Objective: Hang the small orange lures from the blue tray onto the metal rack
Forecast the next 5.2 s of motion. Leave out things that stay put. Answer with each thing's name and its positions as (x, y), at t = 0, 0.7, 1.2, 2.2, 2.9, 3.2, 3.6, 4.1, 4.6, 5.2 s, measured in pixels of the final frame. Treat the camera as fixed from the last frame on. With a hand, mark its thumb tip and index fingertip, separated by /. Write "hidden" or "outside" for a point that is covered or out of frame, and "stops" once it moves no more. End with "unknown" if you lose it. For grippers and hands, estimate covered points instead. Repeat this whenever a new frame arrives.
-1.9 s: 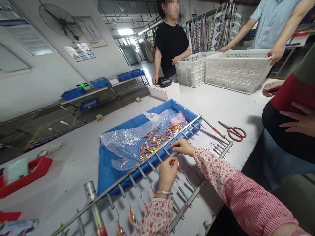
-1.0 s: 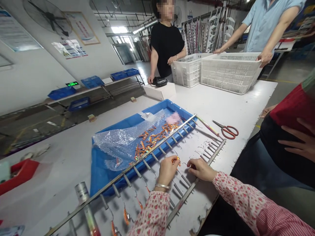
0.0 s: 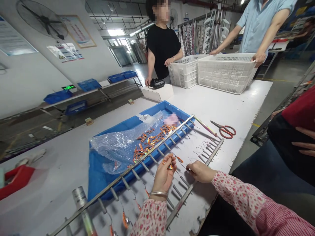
small orange lure: hidden (176, 166) (174, 157) (177, 153) (181, 158) (182, 156) (184, 157) (186, 153) stops
small orange lure: hidden hidden hidden hidden hidden hidden hidden hidden (181, 155) (180, 148)
handful of small orange lures: (171, 167) (174, 170) hidden hidden hidden hidden hidden hidden (180, 159) hidden
left hand: (172, 158)/(172, 155) (173, 160)/(174, 155) (172, 154)/(173, 155) (178, 151)/(179, 153) (180, 152)/(182, 154) (183, 152)/(184, 157) (184, 155)/(186, 160) (183, 150)/(182, 150) (179, 149)/(180, 145) (180, 146)/(180, 147)
right hand: (191, 172)/(188, 170) (176, 164)/(178, 167) (176, 152)/(178, 157) (173, 144)/(170, 144) (186, 155)/(188, 156) (193, 166)/(192, 163) (192, 165)/(192, 162) (194, 162)/(191, 162) (182, 154)/(184, 157) (181, 135)/(179, 135)

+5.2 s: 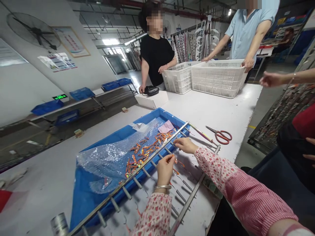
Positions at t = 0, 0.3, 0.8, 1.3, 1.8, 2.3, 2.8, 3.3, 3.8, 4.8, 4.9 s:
small orange lure: (176, 159) (175, 159) (175, 157) (179, 159) (184, 160) (186, 160) stops
small orange lure: hidden hidden hidden hidden hidden hidden (182, 160) (180, 159) (182, 152) (179, 150) (179, 150)
left hand: (175, 156)/(175, 157) (175, 156)/(175, 156) (175, 156)/(177, 156) (179, 155)/(180, 157) (184, 157)/(186, 163) (185, 157)/(186, 160) (178, 152)/(178, 149) (177, 153)/(178, 150) (183, 150)/(183, 152) stops
right hand: (176, 145)/(174, 145) (174, 147)/(171, 146) (173, 147)/(171, 146) (185, 152)/(185, 153) (193, 167)/(193, 165) (194, 167)/(193, 166) (185, 158)/(186, 163) (181, 163)/(183, 162) (185, 142)/(185, 144) (180, 142)/(177, 141) (180, 142)/(177, 141)

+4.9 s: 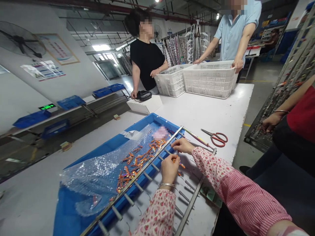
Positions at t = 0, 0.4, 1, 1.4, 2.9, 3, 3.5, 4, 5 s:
small orange lure: (174, 158) (182, 160) (186, 160) (186, 159) stops
left hand: (178, 157)/(178, 158) (181, 156)/(182, 158) (185, 158)/(186, 161) (184, 157)/(185, 159) (182, 150)/(183, 152) (182, 150)/(183, 152) (184, 151)/(185, 153) (183, 151)/(183, 153) (182, 150)/(183, 152)
right hand: (174, 149)/(171, 148) (186, 151)/(187, 152) (193, 165)/(193, 163) (194, 165)/(193, 164) (179, 143)/(176, 143) stops

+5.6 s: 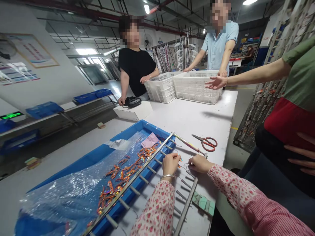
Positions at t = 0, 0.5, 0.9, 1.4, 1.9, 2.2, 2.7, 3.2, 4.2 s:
small orange lure: hidden hidden hidden (175, 158) (174, 153) (172, 153) (180, 154) (184, 157) (186, 154)
left hand: (178, 156)/(179, 161) (181, 158)/(182, 162) (179, 156)/(179, 156) (174, 153)/(174, 151) (175, 152)/(176, 151) (176, 152)/(177, 152) (180, 151)/(181, 154) (182, 151)/(183, 155) (185, 151)/(186, 155)
right hand: (192, 166)/(191, 164) (189, 165)/(188, 163) (191, 164)/(187, 165) (180, 141)/(177, 142) (172, 145)/(169, 144) (172, 145)/(169, 145) (173, 144)/(171, 144) (195, 159)/(194, 158) (193, 157)/(192, 155)

